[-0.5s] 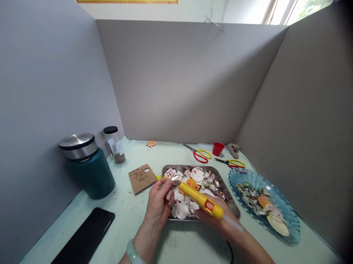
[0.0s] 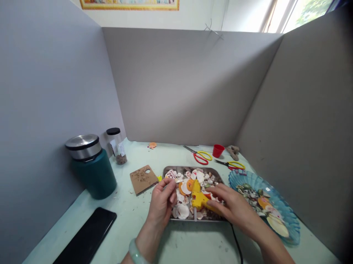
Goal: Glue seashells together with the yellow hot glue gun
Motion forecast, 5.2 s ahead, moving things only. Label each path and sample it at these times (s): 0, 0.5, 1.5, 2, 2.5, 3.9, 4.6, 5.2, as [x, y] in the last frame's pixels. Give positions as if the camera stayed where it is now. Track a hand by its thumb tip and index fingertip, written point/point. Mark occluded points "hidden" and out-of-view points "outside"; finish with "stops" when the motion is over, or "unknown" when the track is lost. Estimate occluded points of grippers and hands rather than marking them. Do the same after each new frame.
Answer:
small silvery shell piece: [176, 180] [183, 185] [194, 188] [190, 189] [189, 188] [190, 191] [185, 190] [189, 190]
left hand: [176, 180]/[174, 183] [181, 183]/[179, 189] [182, 185]/[184, 178] [186, 188]/[184, 181] [185, 186]/[185, 182] [190, 191]/[187, 188] [182, 182]/[183, 187] [187, 186]/[188, 187]
right hand: [207, 200]/[203, 193] [187, 187]/[184, 189] [196, 189]/[195, 191] [196, 192]/[195, 196] [196, 194]/[192, 196] [195, 196]/[193, 200] [194, 194]/[189, 191] [196, 192]/[193, 193]

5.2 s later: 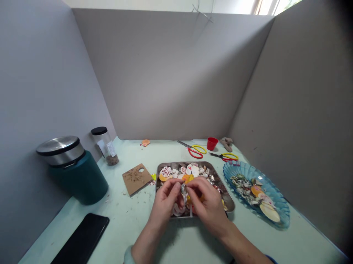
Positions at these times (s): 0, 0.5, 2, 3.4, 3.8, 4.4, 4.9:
yellow hot glue gun: [189, 197] [189, 197] [189, 197] [198, 197] [269, 211] [231, 177] [237, 178]
small silvery shell piece: [183, 188] [184, 187] [191, 182] hidden hidden hidden hidden
left hand: [181, 184]/[183, 184] [184, 188]/[183, 185] [180, 182]/[181, 184] [167, 182]/[169, 187] [168, 186]/[171, 191] [186, 192]/[186, 197] [187, 190]/[188, 193]
right hand: [190, 189]/[187, 190] [190, 188]/[187, 191] [198, 182]/[195, 186] [206, 205]/[201, 194] [244, 209]/[229, 198] [216, 182]/[214, 175] [222, 184]/[218, 177]

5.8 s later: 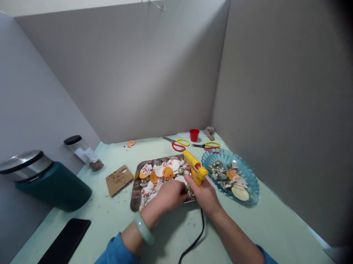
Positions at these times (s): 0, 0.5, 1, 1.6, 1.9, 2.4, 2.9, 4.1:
yellow hot glue gun: [196, 168] [196, 169] [194, 170] [191, 172] [184, 169] [174, 172] [177, 173] [174, 180]
small white shell piece: hidden hidden hidden [162, 186] [160, 183] [159, 186] [157, 183] [144, 181]
left hand: [189, 196]/[186, 197] [173, 190]/[174, 187] [175, 195]/[179, 196] [164, 184]/[162, 184] [159, 184]/[159, 182] [158, 185]/[159, 184] [156, 186]/[157, 183] [144, 181]/[146, 178]
right hand: [186, 174]/[185, 169] [186, 175]/[185, 169] [184, 176]/[184, 170] [182, 179]/[183, 173] [173, 179]/[174, 172] [160, 183]/[161, 176] [160, 182]/[163, 175] [166, 191]/[169, 195]

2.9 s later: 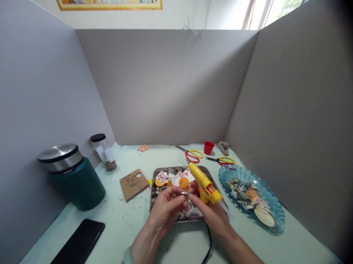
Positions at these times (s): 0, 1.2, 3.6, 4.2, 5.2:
yellow hot glue gun: [206, 186] [201, 193] [192, 191] [198, 192] [199, 192]
small white shell piece: [185, 194] [171, 189] hidden [168, 189] [167, 189]
left hand: [185, 196]/[183, 193] [173, 189]/[171, 186] unknown
right hand: [190, 193]/[189, 186] [195, 203]/[194, 208] [188, 205]/[187, 199] [192, 203]/[190, 206] [193, 202]/[191, 207]

